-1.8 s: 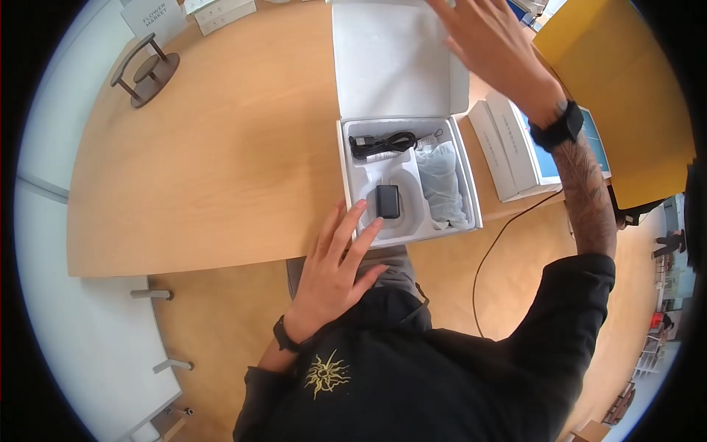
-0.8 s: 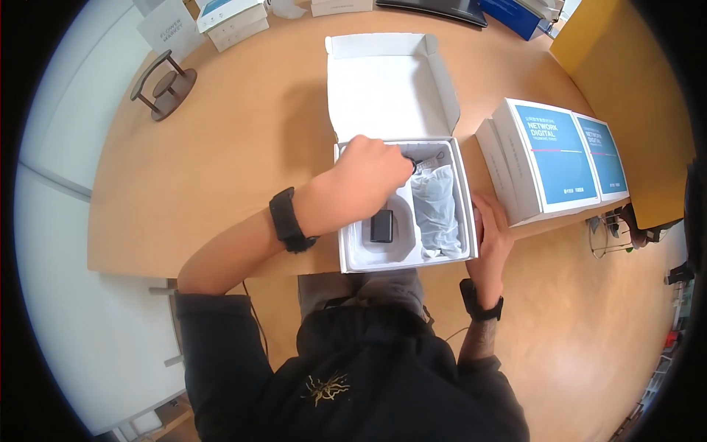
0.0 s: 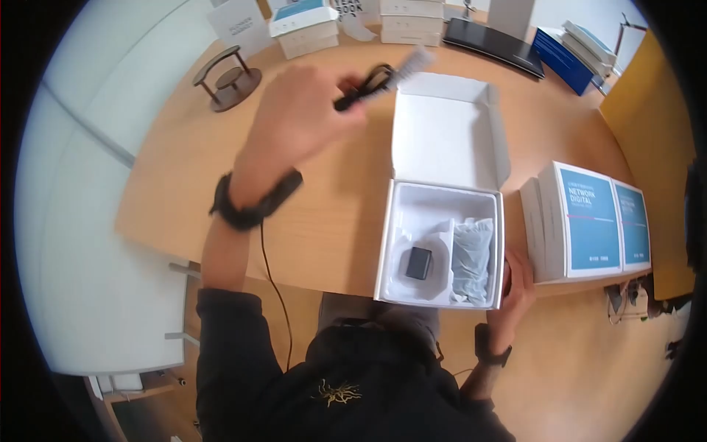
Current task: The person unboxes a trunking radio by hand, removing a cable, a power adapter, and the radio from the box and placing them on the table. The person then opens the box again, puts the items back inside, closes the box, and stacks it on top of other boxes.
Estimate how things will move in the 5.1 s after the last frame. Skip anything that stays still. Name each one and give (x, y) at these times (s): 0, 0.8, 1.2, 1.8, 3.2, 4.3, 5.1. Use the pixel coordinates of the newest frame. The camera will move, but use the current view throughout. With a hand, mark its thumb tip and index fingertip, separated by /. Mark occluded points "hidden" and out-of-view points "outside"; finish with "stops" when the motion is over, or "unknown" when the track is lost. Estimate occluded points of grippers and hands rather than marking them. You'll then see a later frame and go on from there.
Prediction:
black cable bundled with white packet: (376, 81) (320, 93) (311, 99) stops
black power adapter: (419, 263) (419, 263) (377, 204) (313, 119) (269, 123) stops
radio in plastic wrap: (472, 261) (472, 261) (472, 261) (472, 261) (477, 258) (497, 272) (485, 237)
left hand: (359, 110)/(355, 95) (318, 94)/(312, 82) (415, 274)/(425, 248) (322, 128)/(306, 107) (472, 278)/(464, 224) (474, 295)/(494, 226) (435, 255)/(457, 161)

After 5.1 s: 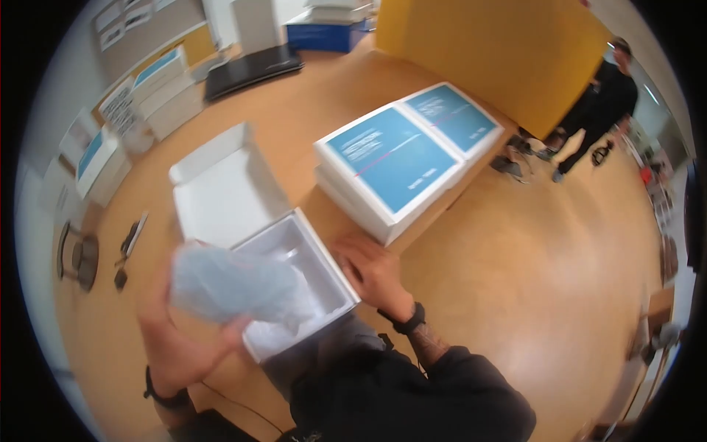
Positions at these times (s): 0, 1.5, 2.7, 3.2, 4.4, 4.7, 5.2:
white and blue radio box: (289, 282) (289, 282) (280, 284) (277, 299) (288, 299) (285, 309) (279, 317)
radio in plastic wrap: (237, 287) (93, 283) (93, 290) stops
left hand: (235, 318)/(188, 246) (99, 285)/(79, 279) (200, 270)/(193, 238) (208, 306)/(189, 271) (287, 393)/(265, 350) (287, 394)/(255, 353) (285, 394)/(250, 361)
right hand: (345, 259)/(338, 247) (346, 254)/(336, 244) (344, 254)/(334, 239) (328, 267)/(316, 216) (356, 344)/(331, 300) (355, 349)/(336, 306) (352, 354)/(354, 324)

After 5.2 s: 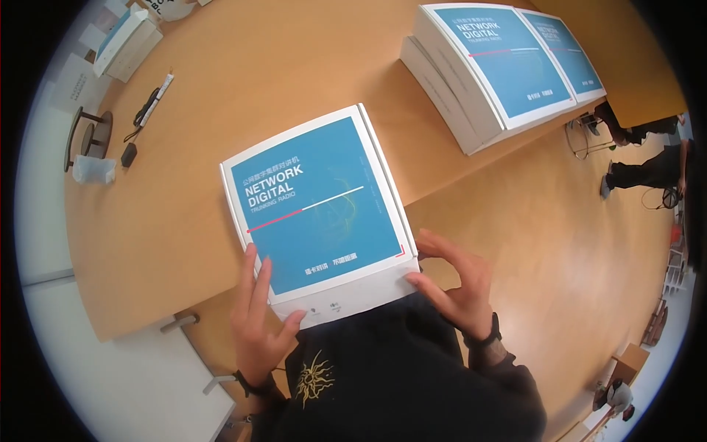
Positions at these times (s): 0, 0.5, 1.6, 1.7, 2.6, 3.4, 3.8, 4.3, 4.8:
white and blue radio box: (316, 208) (317, 209) (300, 218) (305, 211) (280, 228) (304, 218) (253, 227) (182, 260) (103, 265)
left hand: (303, 310)/(269, 263) (296, 309)/(264, 260) (300, 333)/(254, 302) (307, 327)/(260, 297) (289, 322)/(269, 312) (305, 315)/(275, 289) (265, 308)/(236, 294) (255, 299)/(215, 276) (124, 294)/(104, 285)
right hand: (402, 277)/(418, 239) (407, 282)/(414, 264) (389, 280)/(397, 230) (399, 272)/(411, 219) (388, 277)/(416, 212) (423, 246)/(424, 218) (371, 262)/(368, 227) (373, 248)/(368, 210) (503, 178)/(511, 146)

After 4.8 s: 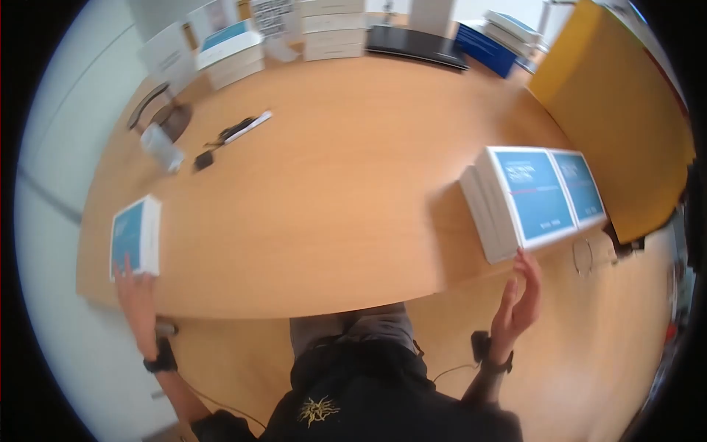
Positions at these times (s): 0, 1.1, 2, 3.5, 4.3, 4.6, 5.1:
white and blue radio box: (529, 197) (412, 258) (376, 271) (368, 251) stops
coiled black cable: hidden hidden hidden (383, 213) (346, 182) (241, 112) (254, 129)
left hand: (142, 275)/(125, 254) (378, 359)/(332, 266) (339, 337)/(287, 267) (358, 228)/(361, 222) (333, 210)/(325, 191) (238, 133)/(231, 127) (247, 134)/(241, 119)
right hand: (516, 278)/(526, 257) (402, 324)/(419, 293) (381, 358)/(384, 332) (422, 292)/(424, 262) stops

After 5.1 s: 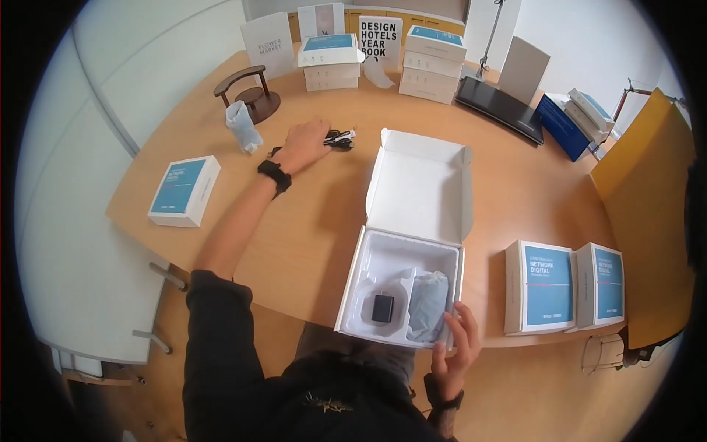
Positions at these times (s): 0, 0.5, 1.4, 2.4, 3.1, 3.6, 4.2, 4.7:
black power adapter: (382, 308) (388, 315) (284, 182) (285, 161) stops
radio in plastic wrap: (428, 306) (428, 306) (428, 306) (428, 306) (429, 314) (437, 316) (442, 304) (439, 316)
left hand: (328, 144)/(327, 129) (382, 328)/(389, 301) (289, 186)/(279, 173) (287, 169)/(276, 150) (419, 327)/(438, 291) (426, 329)/(426, 289) (434, 320)/(447, 285) (439, 325)/(467, 277)

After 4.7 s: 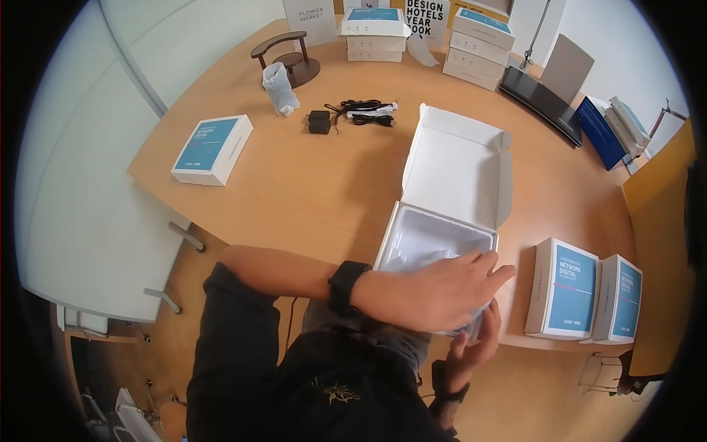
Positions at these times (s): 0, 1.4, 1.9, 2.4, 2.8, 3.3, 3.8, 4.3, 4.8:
white and blue radio box: (436, 266) (436, 266) (436, 266) (436, 266) (438, 265) (437, 265) (448, 264) (430, 277) (426, 278)
radio in plastic wrap: (467, 304) (283, 106) stops
left hand: (466, 314)/(503, 267) (284, 117)/(277, 91) (284, 114)/(275, 88) (351, 126)/(345, 114) (421, 169)/(423, 169) (404, 225)/(413, 187) (385, 237)/(406, 201) (350, 260)/(394, 242) (359, 311)/(379, 271)
right hand: (462, 332)/(486, 303) (467, 328)/(484, 302) (470, 327)/(485, 300) (472, 327)/(486, 301) (470, 327)/(487, 302) (467, 324)/(485, 301) (451, 333)/(469, 307) (442, 339)/(473, 299) (424, 364)/(453, 310)

